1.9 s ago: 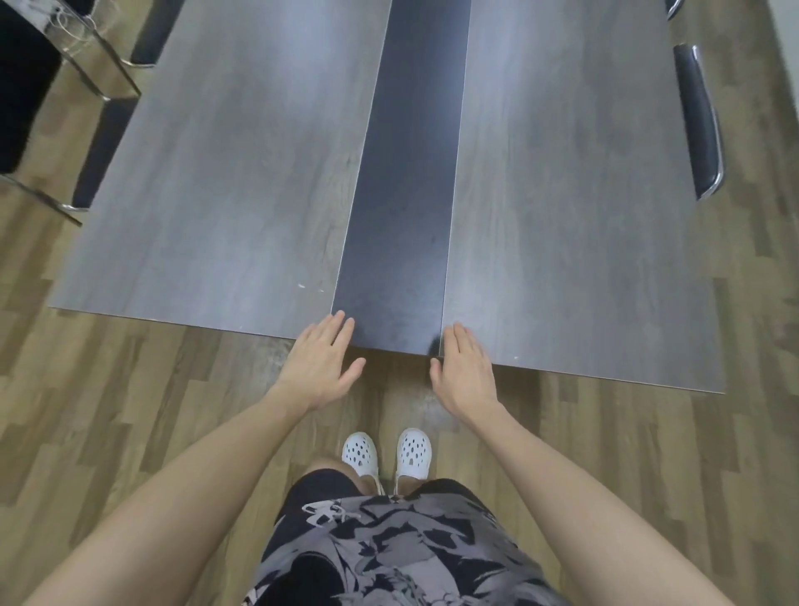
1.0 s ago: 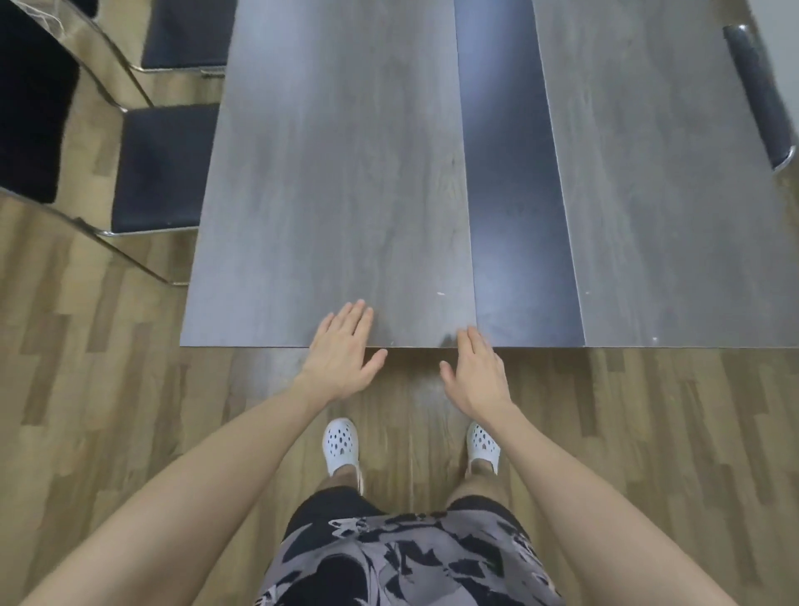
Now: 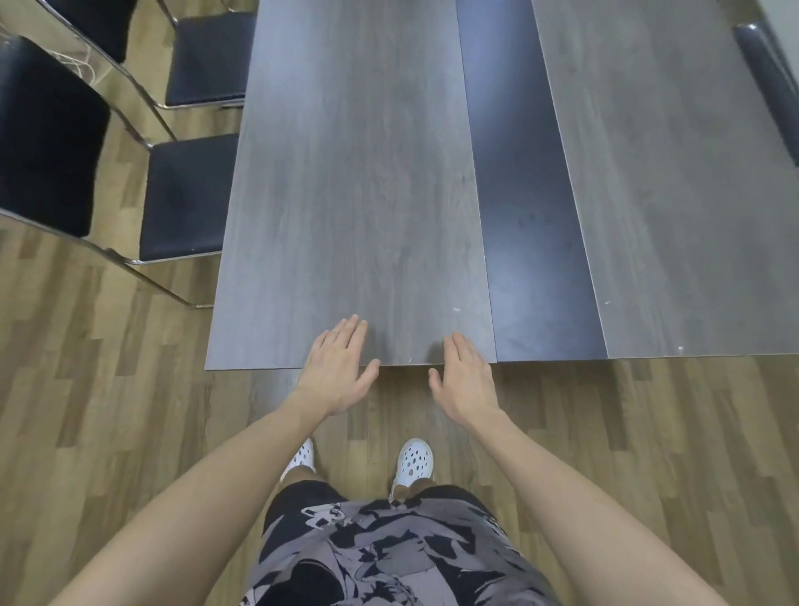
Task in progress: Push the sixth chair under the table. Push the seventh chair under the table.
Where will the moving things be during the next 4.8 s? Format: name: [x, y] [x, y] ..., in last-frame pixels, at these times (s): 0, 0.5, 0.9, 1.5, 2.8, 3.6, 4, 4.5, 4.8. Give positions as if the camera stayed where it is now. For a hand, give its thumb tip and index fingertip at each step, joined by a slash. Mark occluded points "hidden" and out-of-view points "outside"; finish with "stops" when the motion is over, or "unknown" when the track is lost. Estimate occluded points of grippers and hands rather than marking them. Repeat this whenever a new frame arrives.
left hand: [374, 356]/[360, 318] [298, 335]/[296, 299] [202, 333]/[216, 295] [174, 334]/[190, 296] [24, 213]/[57, 187] [22, 180]/[50, 171] [38, 141]/[66, 137] [10, 87]/[48, 90] [2, 87]/[48, 89]
right hand: [436, 365]/[450, 334] [363, 347]/[381, 317] [253, 340]/[283, 313] [202, 348]/[239, 320] [56, 245]/[98, 230] [56, 233]/[96, 217] [58, 199]/[96, 194] [2, 128]/[45, 139] outside/[25, 151]

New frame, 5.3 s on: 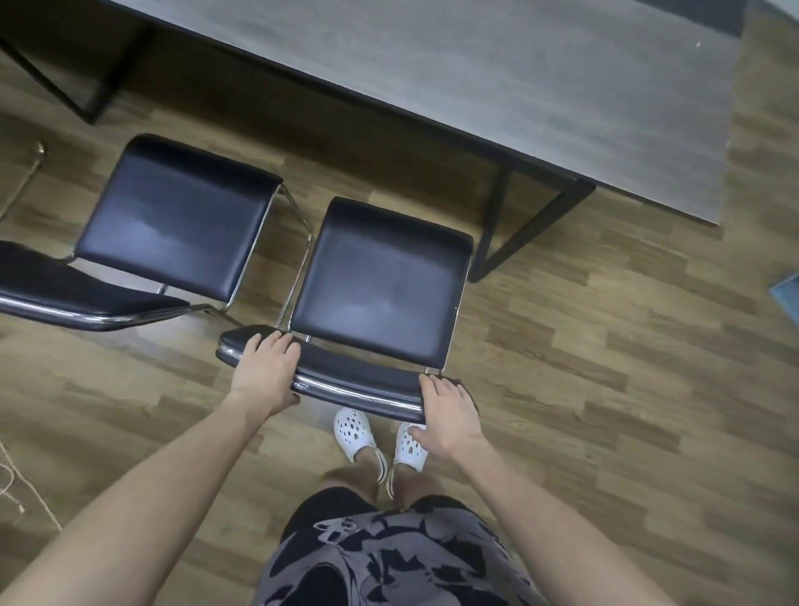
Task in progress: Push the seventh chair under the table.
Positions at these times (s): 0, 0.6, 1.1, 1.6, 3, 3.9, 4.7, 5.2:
black chair with chrome frame: [377, 319] [373, 312] [374, 314] [372, 315] [373, 304] [381, 262] [396, 229] [410, 205]
left hand: [300, 398]/[295, 345] [295, 395]/[292, 357] [298, 390]/[296, 356] [296, 386]/[299, 352] [293, 361]/[301, 326] [301, 298]/[322, 240] [310, 254]/[343, 197] [327, 215]/[361, 160]
right hand: [409, 426]/[422, 374] [416, 423]/[424, 389] [421, 419]/[428, 388] [427, 416]/[429, 388] [427, 397]/[428, 365] [436, 341]/[443, 290] [454, 297]/[462, 249] [471, 260]/[482, 209]

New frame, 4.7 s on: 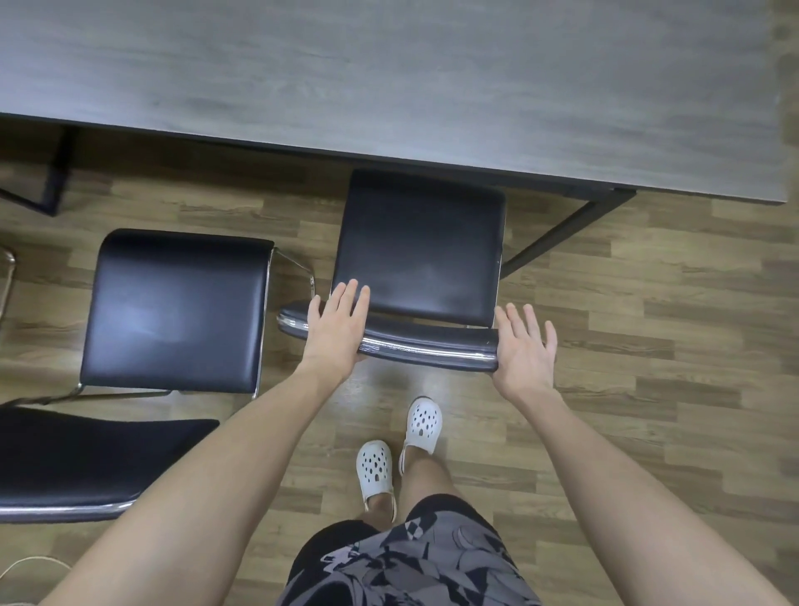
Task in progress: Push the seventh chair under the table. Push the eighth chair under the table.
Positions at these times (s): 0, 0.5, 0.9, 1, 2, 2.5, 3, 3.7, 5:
black chair with chrome frame: [415, 281] [424, 250] [425, 241] [426, 236] [429, 207] [433, 207] [438, 199] stops
left hand: [338, 355]/[358, 285] [345, 306]/[368, 235] [349, 285]/[368, 211] [353, 280]/[370, 202] [369, 215]/[377, 132] [387, 210]/[380, 127] [394, 218]/[384, 156] [355, 360]/[336, 305] [114, 446]/[115, 393]
right hand: [509, 364]/[505, 307] [517, 315]/[516, 255] [521, 293]/[521, 229] [520, 285]/[523, 220] [528, 216]/[526, 152] [524, 209]/[525, 145] [460, 246]/[493, 189] [416, 358]/[440, 313] [164, 453]/[195, 411]

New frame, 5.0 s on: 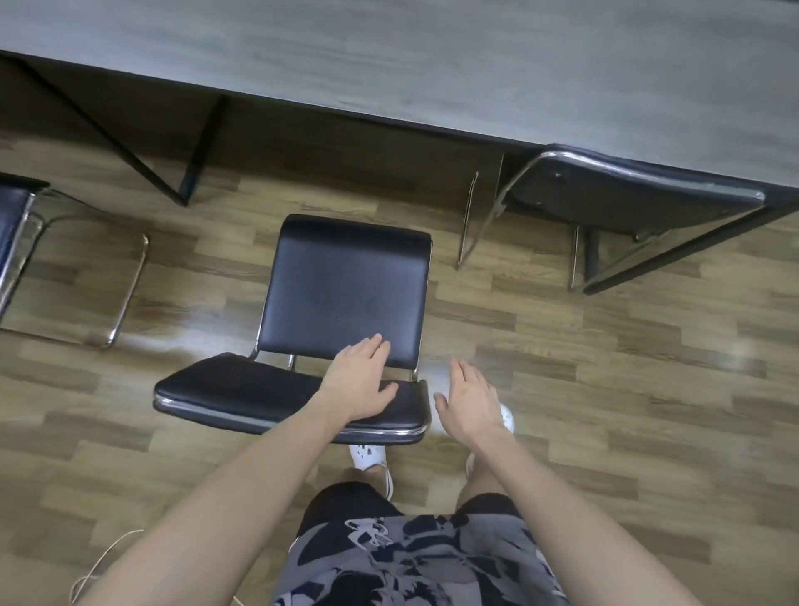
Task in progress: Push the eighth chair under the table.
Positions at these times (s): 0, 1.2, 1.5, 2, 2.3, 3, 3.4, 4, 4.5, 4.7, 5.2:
black chair with chrome frame: [335, 331] [335, 331] [335, 331] [335, 331] [342, 327] [339, 326] [338, 326] [339, 303] [339, 284] [338, 271] [341, 252]
left hand: [396, 380]/[385, 336] [353, 356]/[338, 323] [301, 360]/[292, 326] [247, 391]/[249, 353] [246, 430]/[254, 374] [246, 425]/[246, 383] [246, 418]/[251, 368] [249, 385]/[252, 324] [250, 354]/[257, 292] [249, 333]/[255, 271] [258, 309]/[261, 245]
right hand: [438, 389]/[455, 357] [399, 371]/[417, 343] [341, 372]/[367, 343] [295, 423]/[331, 375] [324, 437]/[341, 383] [341, 429]/[338, 403] [345, 430]/[340, 398] [344, 406]/[345, 351] [343, 371]/[347, 319] [342, 354]/[346, 304] [348, 326]/[353, 279]

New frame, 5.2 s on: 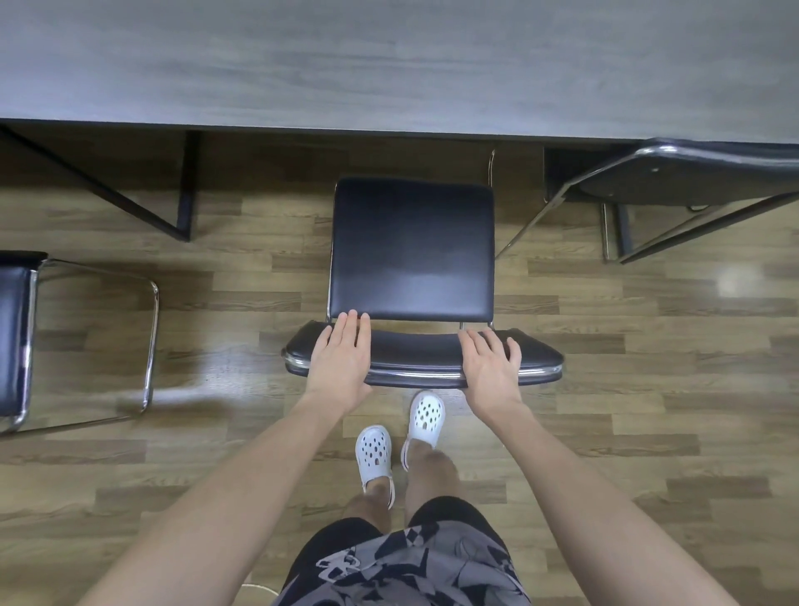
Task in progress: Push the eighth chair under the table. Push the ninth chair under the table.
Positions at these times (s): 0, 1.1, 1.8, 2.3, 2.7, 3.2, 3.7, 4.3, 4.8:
black chair with chrome frame: [413, 285] [410, 231] [395, 211] [392, 202] [393, 196] [396, 194] [404, 170] stops
left hand: [370, 381]/[361, 311] [373, 293]/[352, 221] [344, 233]/[327, 153] [338, 201]/[324, 117] [339, 183]/[323, 98] [347, 180]/[323, 94] [345, 193]/[319, 119] [326, 267]/[299, 208] [233, 288]/[207, 232]
right hand: [472, 381]/[466, 329] [480, 284]/[464, 221] [457, 217]/[449, 154] [447, 189]/[441, 126] [444, 169]/[439, 107] [440, 177]/[439, 107] [417, 191]/[431, 128] [369, 274]/[387, 213] [269, 287]/[298, 236]

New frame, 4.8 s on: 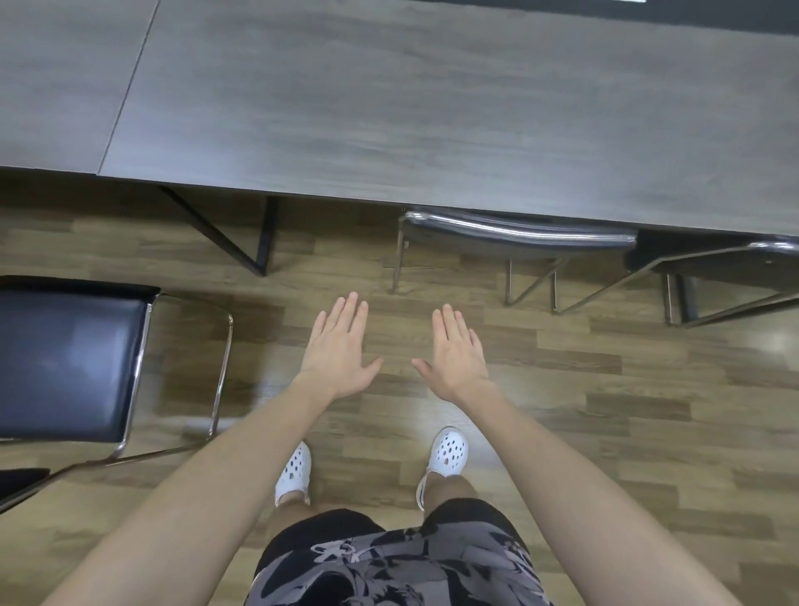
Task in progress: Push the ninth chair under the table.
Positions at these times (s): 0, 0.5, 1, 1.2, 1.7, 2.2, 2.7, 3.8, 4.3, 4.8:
black chair with chrome frame: [62, 394] [62, 394] [62, 394] [62, 394] [62, 394] [62, 394] [62, 394] [62, 394] [108, 383] [121, 379]
left hand: [383, 353]/[362, 298] [242, 386]/[228, 328] [198, 421]/[182, 365] [193, 435]/[175, 380] [141, 441]/[125, 389] outside outside outside outside outside
right hand: [414, 353]/[442, 306] [288, 385]/[320, 343] [252, 423]/[285, 377] [243, 434]/[275, 386] [194, 440]/[226, 389] [32, 447]/[77, 397] outside outside outside outside

